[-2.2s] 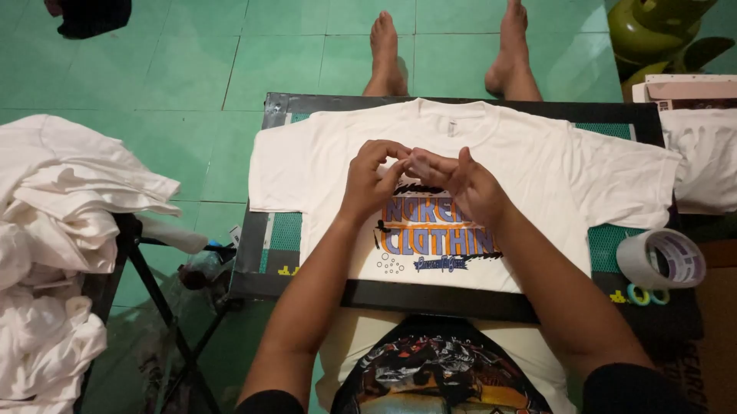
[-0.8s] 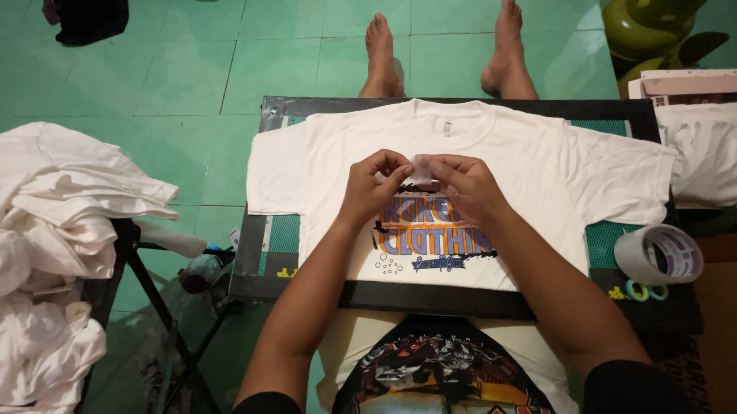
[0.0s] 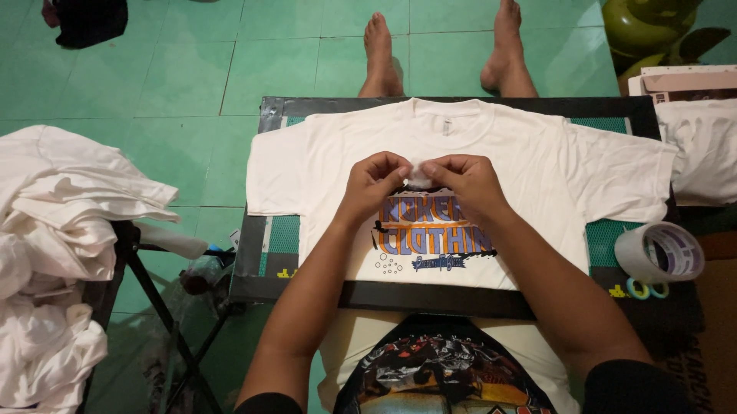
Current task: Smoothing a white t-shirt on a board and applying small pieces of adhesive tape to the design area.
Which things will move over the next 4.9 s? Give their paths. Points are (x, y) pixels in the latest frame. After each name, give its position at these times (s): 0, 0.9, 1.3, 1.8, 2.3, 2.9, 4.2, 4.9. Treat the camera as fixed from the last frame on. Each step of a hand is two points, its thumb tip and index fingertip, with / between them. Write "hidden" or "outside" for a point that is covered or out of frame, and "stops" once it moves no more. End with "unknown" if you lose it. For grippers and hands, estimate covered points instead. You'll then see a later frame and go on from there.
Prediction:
small piece of translucent tape: (418, 174) (420, 171) (421, 173) (419, 174) (421, 175) (423, 176) (437, 144) (430, 133)
left hand: (413, 171)/(414, 168) (412, 177)/(410, 167) (414, 178)/(411, 167) (414, 178)/(411, 169) (413, 177)/(409, 170) (412, 174)/(419, 159) (356, 146)/(354, 131) (367, 176)/(345, 146)
right hand: (425, 166)/(424, 168) (435, 163)/(421, 164) (436, 162)/(419, 165) (429, 168)/(419, 166) (429, 167)/(418, 168) (432, 166)/(419, 168) (470, 131)/(437, 134) (390, 212)/(388, 159)

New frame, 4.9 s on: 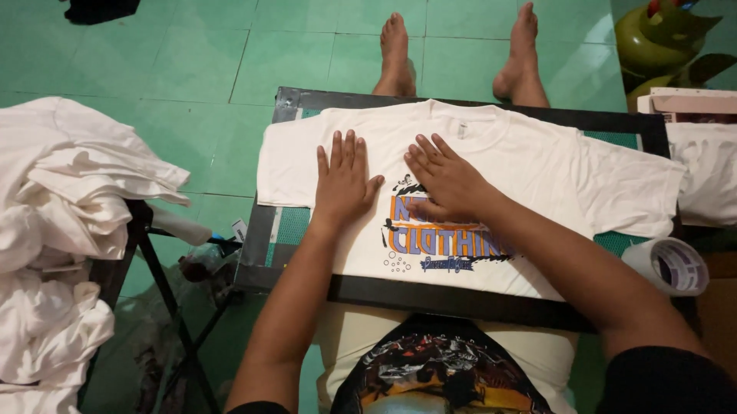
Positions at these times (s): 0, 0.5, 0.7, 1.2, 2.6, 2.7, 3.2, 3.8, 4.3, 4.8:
left hand: (383, 174)/(363, 142) (384, 175)/(363, 143) (382, 173)/(363, 142) (371, 170)/(352, 141) (345, 163)/(334, 139) (348, 163)/(337, 140) (364, 168)/(363, 141) (356, 166)/(363, 141) (348, 161)/(345, 140) (345, 167)/(343, 146)
right hand: (404, 211)/(405, 158) (478, 95)/(432, 112) (427, 143)/(423, 112) (421, 148)/(404, 132) (397, 194)/(394, 152) (401, 174)/(394, 147) (389, 176)/(377, 138) (438, 122)/(396, 133) (380, 228)/(368, 181) (399, 186)/(375, 149)

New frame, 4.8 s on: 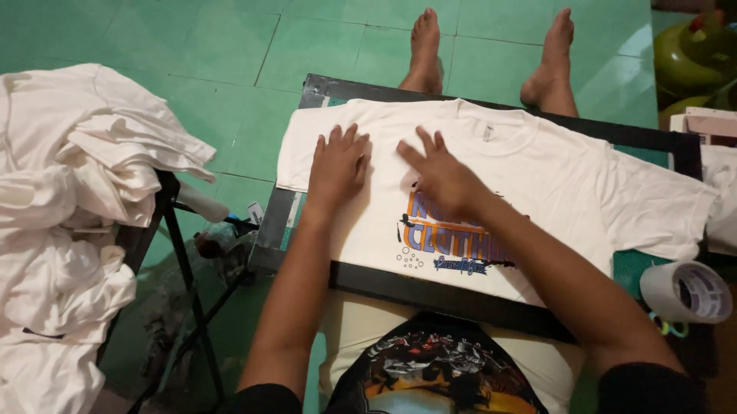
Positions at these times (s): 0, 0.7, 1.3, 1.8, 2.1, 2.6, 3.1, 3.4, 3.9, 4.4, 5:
left hand: (367, 158)/(367, 136) (373, 257)/(351, 193) (370, 263)/(343, 191) (371, 262)/(343, 190) (370, 260)/(343, 189) (372, 262)/(342, 189) (371, 264)/(342, 189) (371, 264)/(343, 189) (351, 229)/(344, 188) (346, 225)/(341, 187) (366, 204)/(357, 172)
right hand: (420, 182)/(399, 142) (410, 176)/(396, 167) (380, 262)/(367, 206) (404, 188)/(385, 168) (381, 280)/(366, 221) (413, 210)/(378, 186) (382, 286)/(366, 231) (405, 205)/(370, 185) (384, 295)/(363, 236) (403, 244)/(367, 206) (376, 300)/(360, 243)

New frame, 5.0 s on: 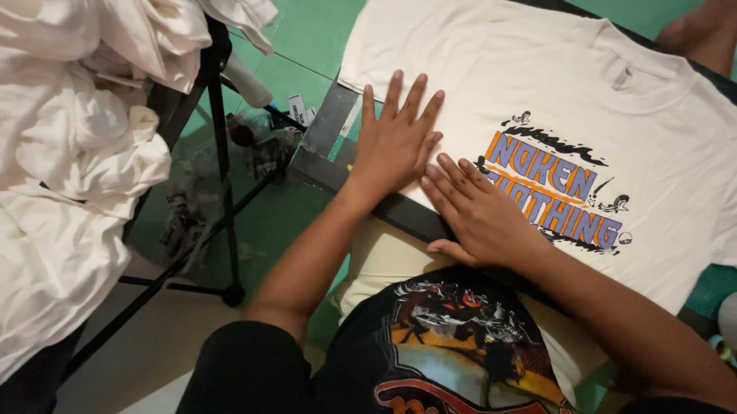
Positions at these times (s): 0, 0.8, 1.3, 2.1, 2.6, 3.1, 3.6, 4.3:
small piece of translucent tape: hidden hidden hidden hidden (598, 91) hidden hidden (635, 24)
left hand: (440, 134)/(441, 91) (432, 126)/(437, 86) (447, 133)/(451, 95) (448, 133)/(452, 95) (472, 141)/(488, 89) (513, 147)/(513, 60) (518, 159)/(515, 59) (532, 158)/(512, 63)
right hand: (425, 247)/(422, 179) (433, 246)/(430, 181) (470, 219)/(441, 168) (459, 241)/(440, 186) (653, 134)/(610, 80) (510, 136)/(524, 81) (672, 58)/(607, 32) (732, 34)/(653, 5)

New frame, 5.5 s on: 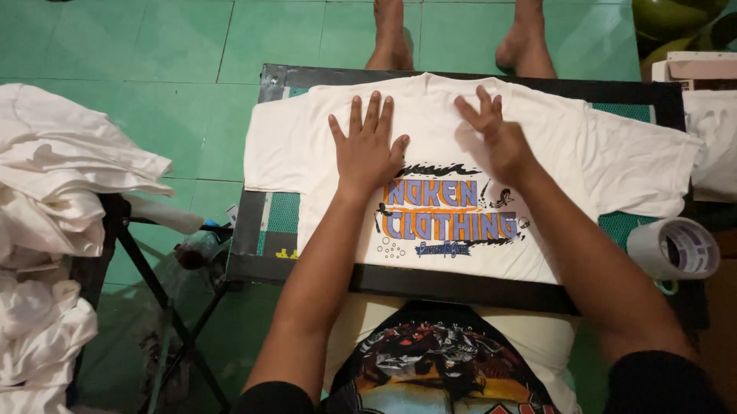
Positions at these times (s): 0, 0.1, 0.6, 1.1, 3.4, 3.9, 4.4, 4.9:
left hand: (407, 134)/(390, 101) (407, 134)/(390, 100) (436, 178)/(413, 119) (436, 176)/(414, 120) (469, 197)/(454, 139) (469, 198)/(455, 139) (469, 198)/(454, 140) (469, 200)/(458, 144)
right hand: (482, 127)/(464, 101) (445, 160)/(443, 127) (443, 176)/(439, 138) (460, 181)/(465, 137) (556, 124)/(512, 102) (472, 193)/(469, 147) (573, 134)/(526, 115) (477, 205)/(481, 154)

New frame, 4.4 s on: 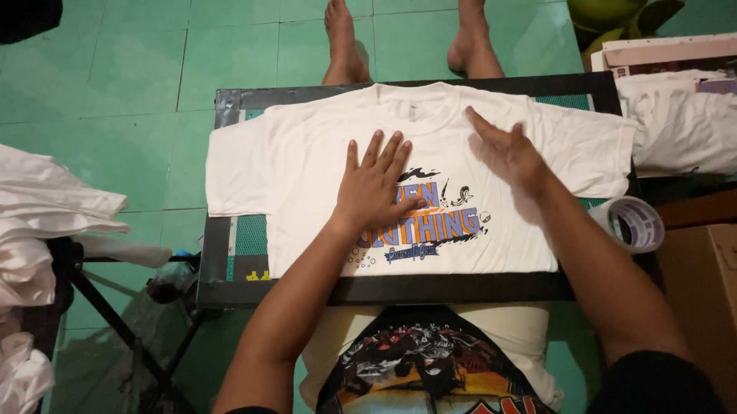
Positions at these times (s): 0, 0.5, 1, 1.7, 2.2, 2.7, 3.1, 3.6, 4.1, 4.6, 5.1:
left hand: (428, 198)/(409, 143) (429, 200)/(412, 147) (430, 210)/(414, 151) (430, 209)/(415, 151) (430, 209)/(415, 152) (430, 208)/(415, 151) (430, 208)/(416, 151) (430, 208)/(416, 151) (436, 194)/(421, 144) (465, 183)/(431, 123) (464, 185)/(431, 122)
right hand: (512, 127)/(471, 113) (439, 204)/(437, 154) (533, 132)/(477, 117) (491, 166)/(464, 143) (453, 215)/(448, 167) (560, 142)/(497, 130) (472, 210)/(469, 168) (560, 160)/(510, 132) (467, 206)/(470, 163) (513, 191)/(487, 156) (455, 171)/(455, 131)

